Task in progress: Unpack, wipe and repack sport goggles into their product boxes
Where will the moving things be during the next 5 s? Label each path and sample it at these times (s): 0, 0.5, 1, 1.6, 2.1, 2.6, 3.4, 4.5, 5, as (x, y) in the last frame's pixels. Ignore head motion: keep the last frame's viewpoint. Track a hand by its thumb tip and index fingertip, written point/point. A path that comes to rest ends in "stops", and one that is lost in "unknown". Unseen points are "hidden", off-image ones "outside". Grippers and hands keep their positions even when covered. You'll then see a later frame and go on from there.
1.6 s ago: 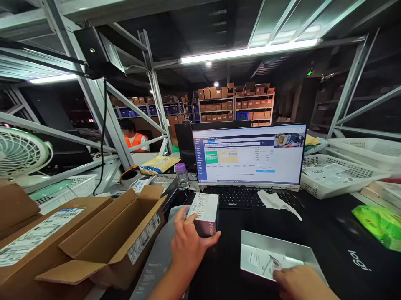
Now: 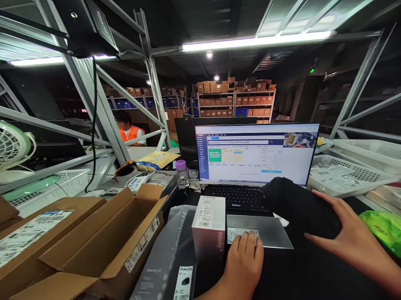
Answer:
black zippered goggle case: (302, 208) (289, 246) (284, 246) (280, 238) (271, 235) (309, 260) (282, 243) (268, 268) (263, 282)
sport goggles: hidden hidden hidden hidden hidden hidden (297, 252) (348, 252) (332, 242)
translucent white protective sleeve: hidden hidden hidden hidden hidden hidden (299, 253) (350, 254) (330, 242)
gray cloth pouch with blue cord: hidden hidden hidden hidden hidden hidden hidden (276, 241) (295, 258)
left hand: (254, 251)/(261, 242) outside/(273, 225) (278, 238)/(262, 212) (277, 235)/(258, 209) (279, 237)/(253, 206) outside/(275, 222) unknown

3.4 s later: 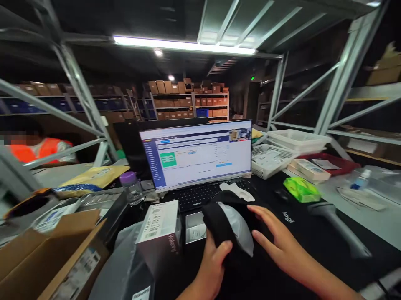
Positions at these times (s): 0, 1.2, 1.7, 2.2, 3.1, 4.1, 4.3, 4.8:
black zippered goggle case: (229, 225) (220, 251) (217, 266) (215, 281) (225, 259) (223, 271) (221, 267) (224, 268)
sport goggles: (237, 227) (262, 214) (257, 210) (248, 202) (256, 220) (256, 222) (255, 220) (259, 216)
translucent white protective sleeve: (238, 227) (263, 215) (255, 210) (247, 202) (256, 222) (255, 223) (254, 222) (259, 217)
gray cloth pouch with blue cord: hidden (230, 224) (244, 232) (258, 241) stops
right hand: (254, 233)/(247, 211) (269, 214)/(259, 202) (265, 216)/(261, 205) (255, 203)/(248, 199) (269, 215)/(261, 213) (260, 225)/(250, 215) (260, 223)/(252, 217) (260, 219)/(254, 213)

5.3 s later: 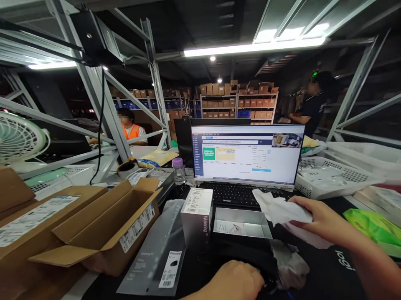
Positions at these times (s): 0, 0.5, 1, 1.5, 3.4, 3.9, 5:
black zippered goggle case: (247, 264) (250, 256) stops
sport goggles: (288, 214) (263, 212) (254, 217) (248, 199) (263, 224) (248, 208) (254, 212)
translucent white protective sleeve: (288, 216) (262, 212) (254, 217) (248, 198) (266, 224) (244, 213) (249, 214)
right hand: (288, 219)/(284, 209) (263, 225)/(262, 208) (267, 239)/(258, 196) (283, 194)/(276, 189) unknown

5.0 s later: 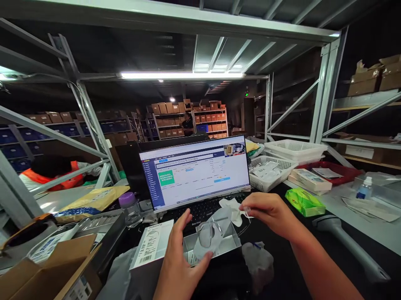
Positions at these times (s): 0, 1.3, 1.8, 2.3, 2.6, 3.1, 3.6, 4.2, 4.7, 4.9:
sport goggles: (214, 231) (205, 242) (205, 239) (204, 239) (199, 228) (200, 229) (202, 228) (214, 216) (204, 225) (209, 227)
translucent white protective sleeve: (212, 233) (214, 232) (216, 229) (213, 231) (209, 236) (217, 217) (217, 214) (220, 212) (222, 211) hidden
white wiping cloth: (233, 209) (233, 209) (237, 209) (253, 197) (228, 204) (205, 246) (213, 237) (222, 218) (210, 232) (213, 236)
left hand: (203, 244)/(189, 216) (201, 241)/(200, 229) (195, 240)/(195, 230) (199, 240)/(200, 229) (191, 229)/(191, 212) (194, 235)/(194, 217) (194, 231)/(192, 215) (211, 239)/(214, 220) (200, 231)/(197, 218) (206, 238)/(201, 214)
right hand: (244, 211)/(240, 213) (247, 205)/(247, 202) (251, 208)/(253, 206) (250, 186)/(250, 190) (245, 189)/(240, 194) (228, 246)/(222, 241) (220, 255)/(229, 228) (228, 214)/(241, 221) (217, 260)/(224, 233) (209, 245)/(231, 233)

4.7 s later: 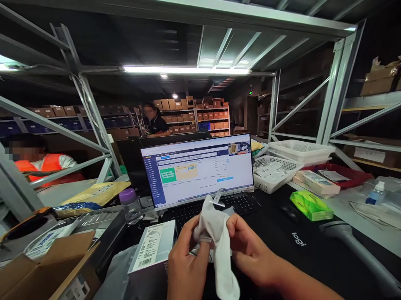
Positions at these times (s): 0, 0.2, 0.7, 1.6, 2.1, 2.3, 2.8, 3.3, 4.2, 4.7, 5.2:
sport goggles: (209, 228) (214, 230) (218, 224) (221, 228) (215, 250) (217, 252) (219, 243) (214, 247) (220, 256) (220, 257) (225, 254)
translucent white protective sleeve: (227, 213) hidden hidden (222, 228) (217, 231) (217, 232) (218, 228) (211, 225) (220, 226) (221, 227) (219, 232)
white wiping cloth: (217, 240) (221, 242) (227, 229) (233, 218) (274, 194) (268, 212) (226, 230) (222, 258) (225, 264) (225, 266) (236, 259)
left hand: (203, 234)/(201, 220) (210, 242)/(205, 216) (213, 244)/(220, 220) (210, 243)/(215, 218) (207, 250)/(220, 231) (204, 252)/(218, 230) (203, 248)/(214, 228) (219, 247)/(223, 242) (217, 245)/(223, 239) (218, 248)/(224, 244) (216, 250)/(223, 245)
right hand: (224, 270)/(231, 239) (214, 251)/(237, 239) (227, 222)/(245, 230) (239, 201)/(252, 211) (279, 191)/(282, 194) (266, 198)/(271, 206) (235, 237)/(234, 244) (228, 263)/(236, 260) (230, 257)/(243, 256) (228, 259)/(246, 256) (231, 254)/(249, 248)

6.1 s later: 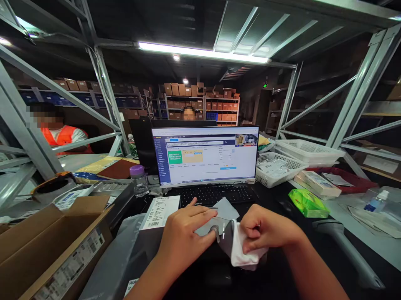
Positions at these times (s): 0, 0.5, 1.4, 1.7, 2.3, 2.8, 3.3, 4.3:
sport goggles: (224, 234) (222, 234) (219, 233) (221, 241) (221, 241) (220, 204) (222, 217) (229, 200)
translucent white protective sleeve: (221, 215) (221, 214) (218, 210) (217, 216) (221, 215) (215, 203) (224, 206) (226, 195)
white wiping cloth: (246, 248) (234, 248) (228, 241) (241, 251) (236, 259) (235, 215) (230, 239) (235, 217)
left hand: (210, 224)/(220, 216) (210, 225)/(221, 219) (217, 227)/(223, 224) (208, 227)/(220, 222) (217, 226)/(225, 224) (201, 222)/(202, 195) (210, 227)/(224, 211) (229, 227)/(229, 218)
right hand: (242, 256)/(261, 233) (231, 252)/(249, 245) (234, 237)/(242, 242) (245, 244)/(253, 247) (239, 252)/(252, 253) (236, 214)/(244, 216) (226, 221)/(246, 230) (238, 196)/(245, 215)

